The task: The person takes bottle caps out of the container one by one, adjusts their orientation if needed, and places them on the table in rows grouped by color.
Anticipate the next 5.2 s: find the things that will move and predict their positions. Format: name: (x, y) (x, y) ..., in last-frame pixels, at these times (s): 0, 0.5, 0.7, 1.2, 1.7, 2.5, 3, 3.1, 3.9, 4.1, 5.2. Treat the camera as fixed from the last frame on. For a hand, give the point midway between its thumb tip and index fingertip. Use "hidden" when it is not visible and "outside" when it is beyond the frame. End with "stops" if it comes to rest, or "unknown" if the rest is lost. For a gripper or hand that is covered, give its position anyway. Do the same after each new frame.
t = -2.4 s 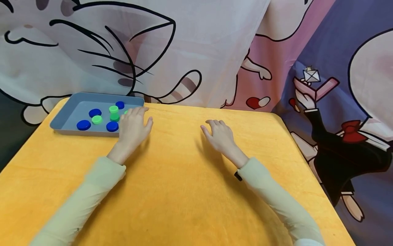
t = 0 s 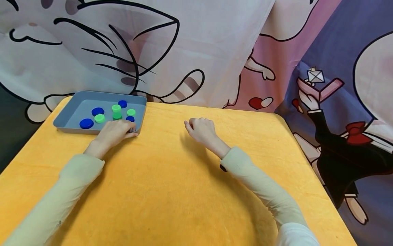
gray-blue plastic tray: (102, 112) (102, 113) (102, 113) (106, 114) (112, 116) (124, 120) (134, 123) (136, 123) (152, 127) (155, 127) (165, 130)
left hand: (133, 134) (136, 134) (137, 134) (141, 136) (147, 138) (159, 143) (168, 146) (170, 147) (188, 150) (191, 151) (202, 153)
right hand: (189, 126) (189, 127) (189, 127) (189, 126) (189, 126) (190, 126) (190, 125) (190, 126) (195, 126) (196, 127) (203, 127)

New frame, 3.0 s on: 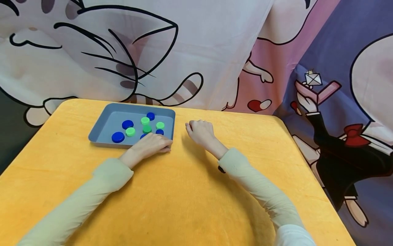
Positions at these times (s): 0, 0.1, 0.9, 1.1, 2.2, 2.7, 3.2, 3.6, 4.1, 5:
gray-blue plastic tray: (133, 126) (135, 126) (151, 129) (154, 130) (164, 132) (170, 133) (177, 134) (181, 134) (186, 134) (191, 134)
left hand: (167, 149) (169, 149) (187, 153) (190, 154) (201, 155) (201, 155) (198, 155) (193, 154) stops
right hand: (189, 128) (189, 128) (194, 129) (195, 129) (202, 130) (207, 129) (212, 128) (216, 128) (220, 128) (224, 129)

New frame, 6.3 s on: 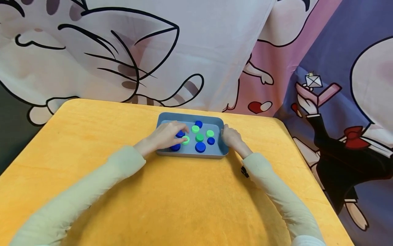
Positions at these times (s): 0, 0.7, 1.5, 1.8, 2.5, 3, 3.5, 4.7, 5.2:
left hand: (187, 137) (188, 129) (187, 127) (186, 127) (184, 131) (183, 133) (182, 135) (180, 130) (179, 134)

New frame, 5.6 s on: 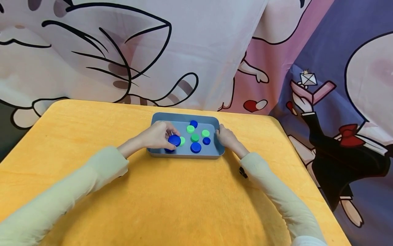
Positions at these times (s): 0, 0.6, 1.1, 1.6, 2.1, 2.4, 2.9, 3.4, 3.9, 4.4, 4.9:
blue bottle cap: (174, 141) (172, 152) (164, 165) (160, 172) stops
left hand: (177, 143) (175, 156) (167, 168) (162, 175) (163, 177) (163, 177) (164, 176) (166, 169) (172, 156) (183, 145) (185, 138)

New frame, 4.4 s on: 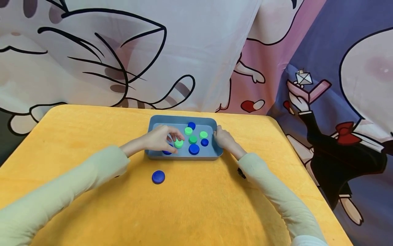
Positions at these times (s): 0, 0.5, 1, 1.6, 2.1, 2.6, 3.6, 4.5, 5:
left hand: (180, 147) (182, 140) (183, 140) (182, 143) (182, 145) (181, 146) (182, 141) (183, 139) (184, 144)

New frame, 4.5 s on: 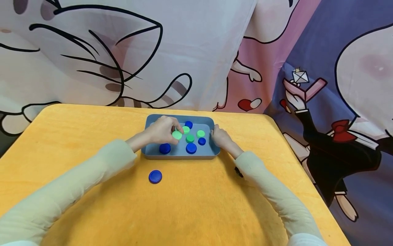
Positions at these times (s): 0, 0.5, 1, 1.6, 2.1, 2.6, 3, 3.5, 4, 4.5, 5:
light green bottle cap: (177, 135) (178, 140) (178, 149) (169, 165) (160, 179) (154, 190) (152, 194) (152, 195) (152, 195) stops
left hand: (180, 138) (181, 143) (181, 153) (173, 169) (163, 183) (157, 194) (156, 199) (155, 200) (156, 200) (157, 200) (160, 193)

